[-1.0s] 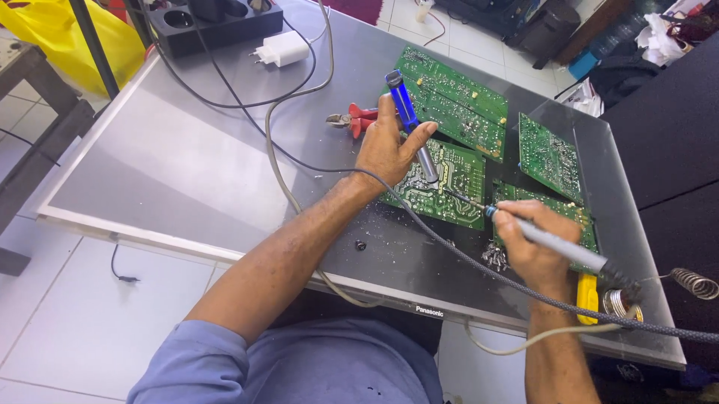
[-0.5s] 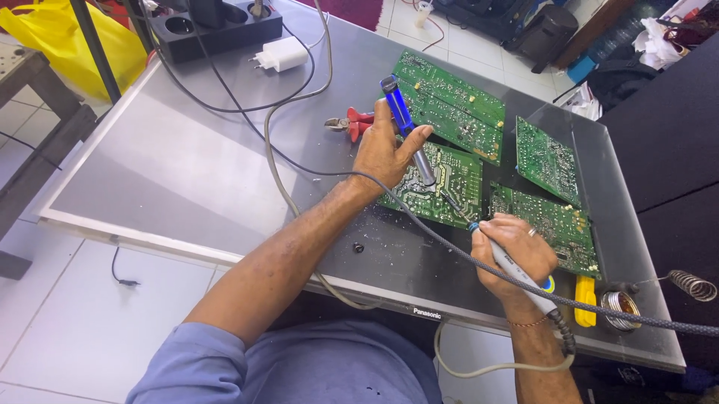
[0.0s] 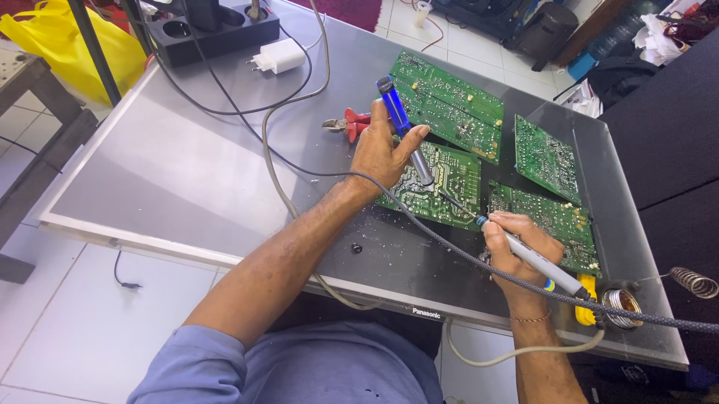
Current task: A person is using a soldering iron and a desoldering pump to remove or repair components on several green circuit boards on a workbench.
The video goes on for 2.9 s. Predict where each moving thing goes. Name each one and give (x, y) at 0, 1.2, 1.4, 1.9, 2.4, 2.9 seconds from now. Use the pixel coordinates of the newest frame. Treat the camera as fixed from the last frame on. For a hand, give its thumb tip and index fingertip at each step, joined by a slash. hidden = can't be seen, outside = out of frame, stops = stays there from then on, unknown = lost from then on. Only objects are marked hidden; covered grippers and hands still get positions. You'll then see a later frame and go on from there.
gray soldering iron: (521, 249) (516, 251) (516, 251) (503, 253) stops
right hand: (491, 220)/(493, 225) (488, 223)/(490, 227) (487, 224)/(490, 227) (477, 226)/(480, 230) (482, 225)/(485, 231) (483, 224)/(483, 227)

